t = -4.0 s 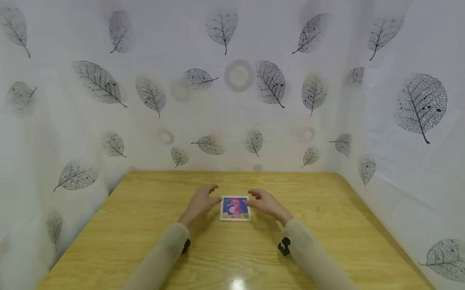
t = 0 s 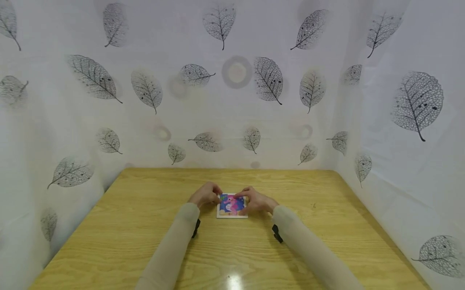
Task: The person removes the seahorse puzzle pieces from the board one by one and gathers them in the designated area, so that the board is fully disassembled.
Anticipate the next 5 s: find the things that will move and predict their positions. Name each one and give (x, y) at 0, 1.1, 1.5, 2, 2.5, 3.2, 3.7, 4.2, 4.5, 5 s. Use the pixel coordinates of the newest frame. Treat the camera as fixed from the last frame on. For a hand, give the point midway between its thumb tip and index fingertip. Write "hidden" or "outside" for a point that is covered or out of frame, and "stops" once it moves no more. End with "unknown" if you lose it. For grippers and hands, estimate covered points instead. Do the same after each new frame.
blue-teal corner puzzle piece: (224, 197) (225, 195) (223, 192) (219, 191) (212, 192) (203, 192) (192, 193) (182, 195) stops
left hand: (221, 199) (224, 198) (224, 194) (220, 193) (213, 192) (202, 192) (191, 194) (181, 195) stops

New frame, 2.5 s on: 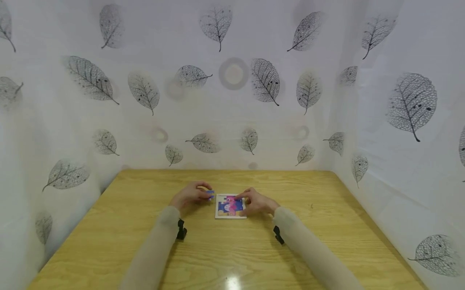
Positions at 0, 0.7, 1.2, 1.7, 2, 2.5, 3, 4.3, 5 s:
blue-teal corner puzzle piece: (210, 193) (200, 193) (189, 195) (179, 196) stops
left hand: (210, 194) (200, 193) (189, 196) (179, 196) (176, 196) (175, 196) (176, 198) (179, 194) (203, 194)

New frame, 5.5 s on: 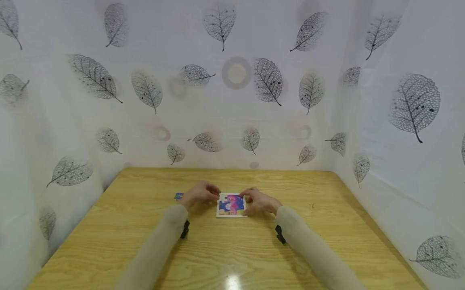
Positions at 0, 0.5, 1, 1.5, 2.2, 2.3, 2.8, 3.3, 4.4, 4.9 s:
pink seahorse head puzzle piece: (232, 198) (232, 198) (232, 198) (232, 198) (230, 197) (230, 197) (231, 196) (227, 194) (204, 187) (195, 189)
left hand: (218, 197) (224, 199) (227, 199) (228, 199) (229, 199) (229, 198) (231, 196) (227, 194) (203, 187) (195, 189)

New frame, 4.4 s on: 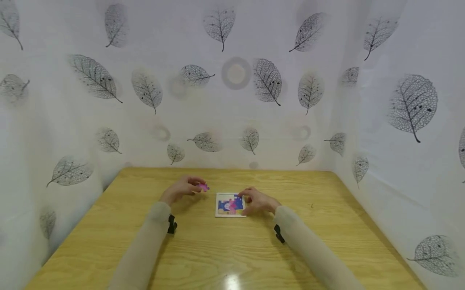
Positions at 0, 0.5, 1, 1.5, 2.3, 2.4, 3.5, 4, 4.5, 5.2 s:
pink seahorse head puzzle piece: (203, 187) (195, 189) (192, 191) (192, 195) stops
left hand: (203, 187) (194, 188) (192, 191) (192, 195) (193, 197) (193, 197) (202, 187) (218, 193) (230, 198) (235, 201)

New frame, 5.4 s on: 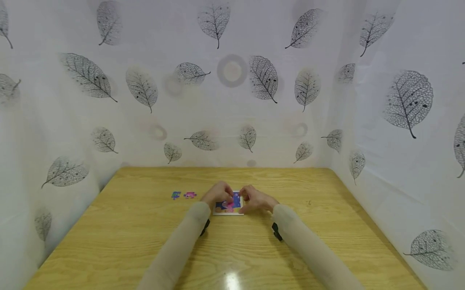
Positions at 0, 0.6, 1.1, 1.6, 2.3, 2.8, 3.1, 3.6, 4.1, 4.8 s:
blue-purple corner puzzle piece: (236, 197) (236, 196) (236, 195) (234, 194) (226, 189) (213, 186) (208, 186) (205, 190) (205, 194) (204, 196)
left hand: (233, 200) (233, 199) (233, 198) (232, 194) (224, 190) (213, 186) (207, 186) (203, 188) (204, 193) (204, 196)

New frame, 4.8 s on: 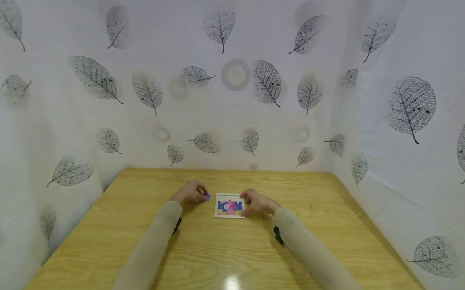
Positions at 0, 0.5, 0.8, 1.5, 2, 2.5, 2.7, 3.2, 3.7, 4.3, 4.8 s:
blue and white edge puzzle piece: (221, 205) (221, 205) (221, 205) (221, 205) (221, 205) (222, 205) (222, 205) (222, 204) (223, 203) (220, 200) (205, 196)
left hand: (206, 198) (206, 198) (206, 194) (215, 199) (220, 204) (222, 206) (222, 207) (223, 206) (223, 205) (220, 201) (207, 196)
right hand: (240, 207) (240, 206) (240, 207) (237, 207) (231, 209) stops

